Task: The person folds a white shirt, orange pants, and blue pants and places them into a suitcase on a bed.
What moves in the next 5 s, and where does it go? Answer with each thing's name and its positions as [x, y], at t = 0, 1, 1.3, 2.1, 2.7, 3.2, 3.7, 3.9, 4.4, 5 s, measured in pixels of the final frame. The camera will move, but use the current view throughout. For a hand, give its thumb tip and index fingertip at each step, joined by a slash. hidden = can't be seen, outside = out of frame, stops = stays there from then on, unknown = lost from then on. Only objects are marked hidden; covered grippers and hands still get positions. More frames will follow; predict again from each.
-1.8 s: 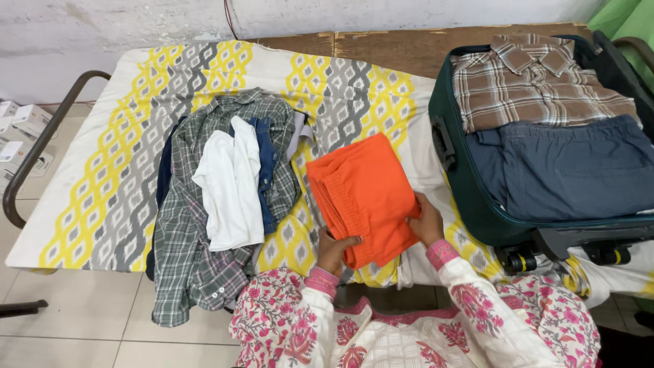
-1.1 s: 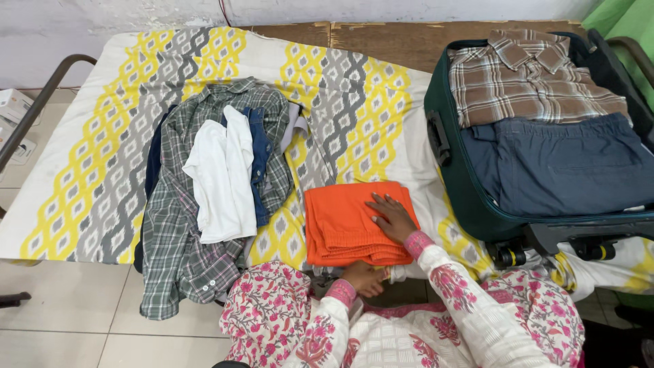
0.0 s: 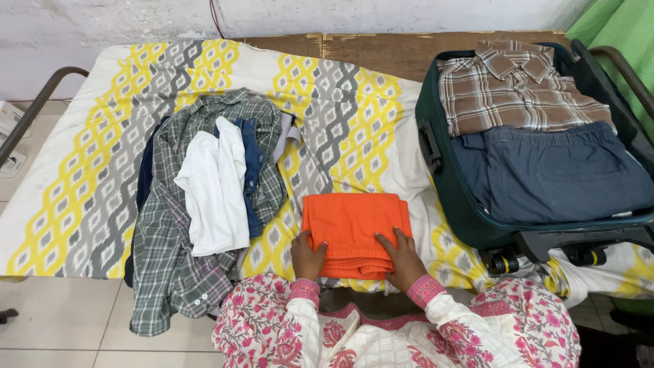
orange pants: [356, 233] [358, 199] [356, 203] [356, 203] [353, 204] [353, 205] [355, 203] [354, 205] [352, 209] [352, 259]
left hand: [324, 246]/[309, 234] [360, 260]/[341, 225] [361, 261]/[342, 225] [355, 255]/[338, 228] [355, 264]/[354, 251] [359, 261]/[359, 252] [352, 259]/[357, 251] [346, 251]/[355, 252] [323, 246]/[330, 244] [310, 252]/[293, 239]
right hand: [387, 277]/[375, 233] [388, 139]/[397, 125] [374, 195]/[376, 174] [395, 240]/[397, 219] [378, 243]/[366, 218] [378, 233]/[367, 214] [382, 224]/[373, 213] [380, 232]/[373, 221] [370, 280]/[359, 265] outside

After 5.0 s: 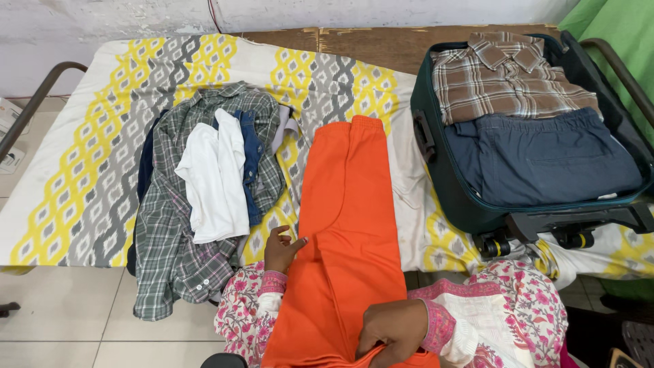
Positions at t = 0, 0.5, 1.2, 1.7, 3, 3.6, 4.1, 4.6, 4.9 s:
orange pants: [347, 243] [351, 245] [349, 239] [354, 239] [363, 224] [343, 203] [338, 205] stops
left hand: [306, 240]/[290, 228] [334, 251]/[316, 235] [367, 265]/[364, 244] [310, 236]/[297, 229] [316, 219]/[307, 210] [286, 150]/[288, 119] [302, 215]/[286, 188] [369, 265]/[351, 230] [360, 265]/[360, 238]
right hand: outside/[364, 363] [357, 309]/[337, 308] [356, 237]/[367, 216] [414, 222]/[411, 198] [405, 204]/[430, 174] [414, 133]/[401, 110] [387, 199]/[401, 170] [379, 228]/[391, 202] [390, 217]/[408, 206]

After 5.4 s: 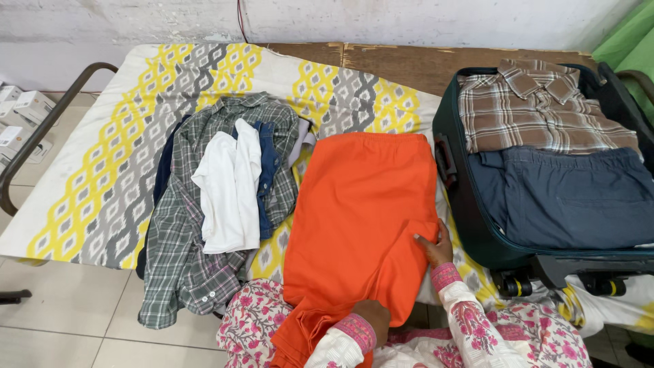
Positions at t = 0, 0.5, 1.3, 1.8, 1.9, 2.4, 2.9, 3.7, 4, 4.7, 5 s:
orange pants: [360, 233] [365, 232] [359, 207] [358, 220] [356, 221] [363, 230] [363, 229] [365, 232] [368, 230] [396, 239] [392, 240]
left hand: [379, 334]/[379, 326] [313, 247]/[295, 232] [303, 236]/[292, 220] [312, 256]/[295, 249] [312, 258]/[296, 252] [305, 267]/[286, 260] [311, 272]/[295, 269] [400, 300]/[400, 283] [344, 251]/[336, 241] [335, 258]/[314, 247] [315, 240]/[306, 235]
right hand: [417, 237]/[439, 219] [417, 191]/[433, 165] [416, 120]/[420, 112] [386, 232]/[387, 204] [389, 238]/[388, 213] [448, 257]/[441, 258] [378, 299]/[376, 287] [389, 257]/[400, 225] [406, 252]/[393, 225] [532, 236]/[534, 210] [507, 231]/[519, 210]

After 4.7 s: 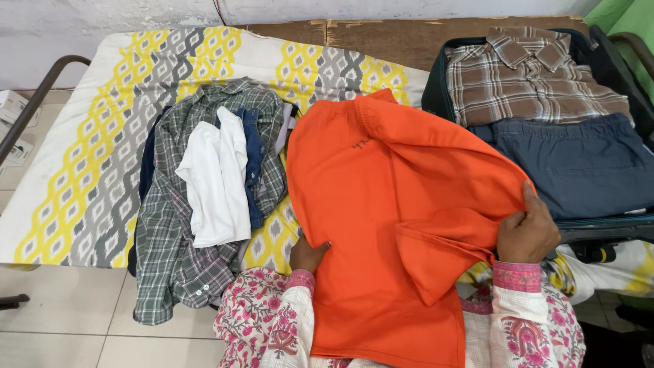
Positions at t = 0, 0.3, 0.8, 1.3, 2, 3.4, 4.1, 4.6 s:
orange pants: [388, 223] [385, 223] [354, 216] [349, 221] stops
left hand: [329, 244]/[307, 235] [308, 229]/[298, 223] [256, 232]/[237, 229] [386, 276]/[374, 245] [389, 300]/[382, 290] [391, 300]/[379, 295] [401, 310]/[393, 296] [408, 310]/[425, 286]
right hand: [524, 212]/[525, 185] [498, 208]/[510, 186] [476, 223]/[477, 209] [398, 273]/[393, 247] [388, 219]/[386, 205] [387, 185]/[397, 172] [405, 184]/[393, 170] [429, 198]/[428, 174]

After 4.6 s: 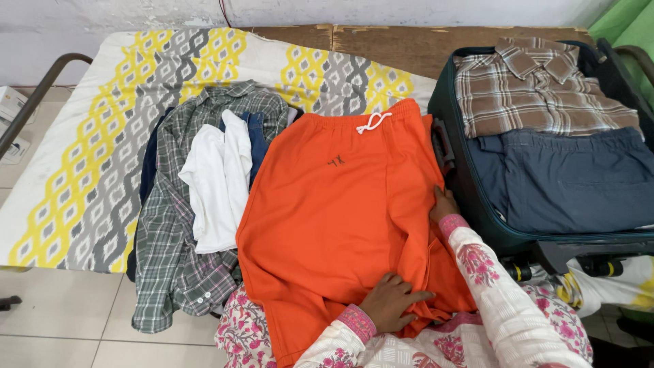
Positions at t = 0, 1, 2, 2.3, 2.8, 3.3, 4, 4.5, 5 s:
orange pants: [353, 223] [358, 220] [347, 217] [351, 218] [345, 216] [345, 217] [345, 211] [351, 217] [351, 217]
left hand: [412, 319]/[430, 295] [332, 319]/[315, 258] [299, 274]/[299, 272] [343, 279]/[341, 260] [368, 293]/[385, 260] [367, 297]/[382, 263] [372, 270]/[354, 245] [389, 306]/[393, 277] [329, 246]/[319, 230]
right hand: [433, 204]/[433, 180] [395, 286]/[425, 236] [390, 348]/[373, 331] [411, 257]/[410, 248] [440, 229]/[456, 210] [454, 229]/[455, 232] [455, 228]/[456, 229] [476, 226]/[481, 230] [457, 237]/[467, 238]

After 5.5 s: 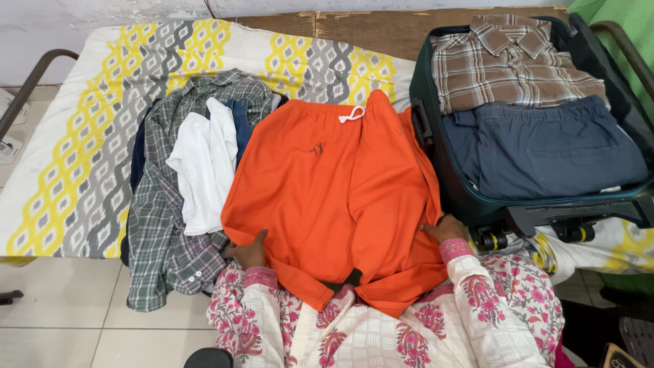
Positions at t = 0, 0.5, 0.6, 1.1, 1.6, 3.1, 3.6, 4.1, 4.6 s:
orange pants: [337, 199] [350, 199] [351, 201] [347, 200] [348, 204] [338, 227] [241, 177] [219, 176] [226, 176]
left hand: [263, 229]/[232, 240] [313, 260]/[308, 253] [319, 261]/[307, 256] [336, 247]/[327, 237] [348, 257]/[351, 249] [324, 304]/[338, 285] [202, 257]/[207, 223] [198, 223]/[188, 202] [201, 226]/[192, 207]
right hand: [422, 227]/[444, 219] [411, 225]/[407, 213] [408, 224]/[404, 216] [380, 232]/[376, 225] [373, 235]/[364, 231] [358, 191]/[340, 194] [289, 104]/[280, 103] [250, 149]/[257, 146] [256, 193]/[261, 169]

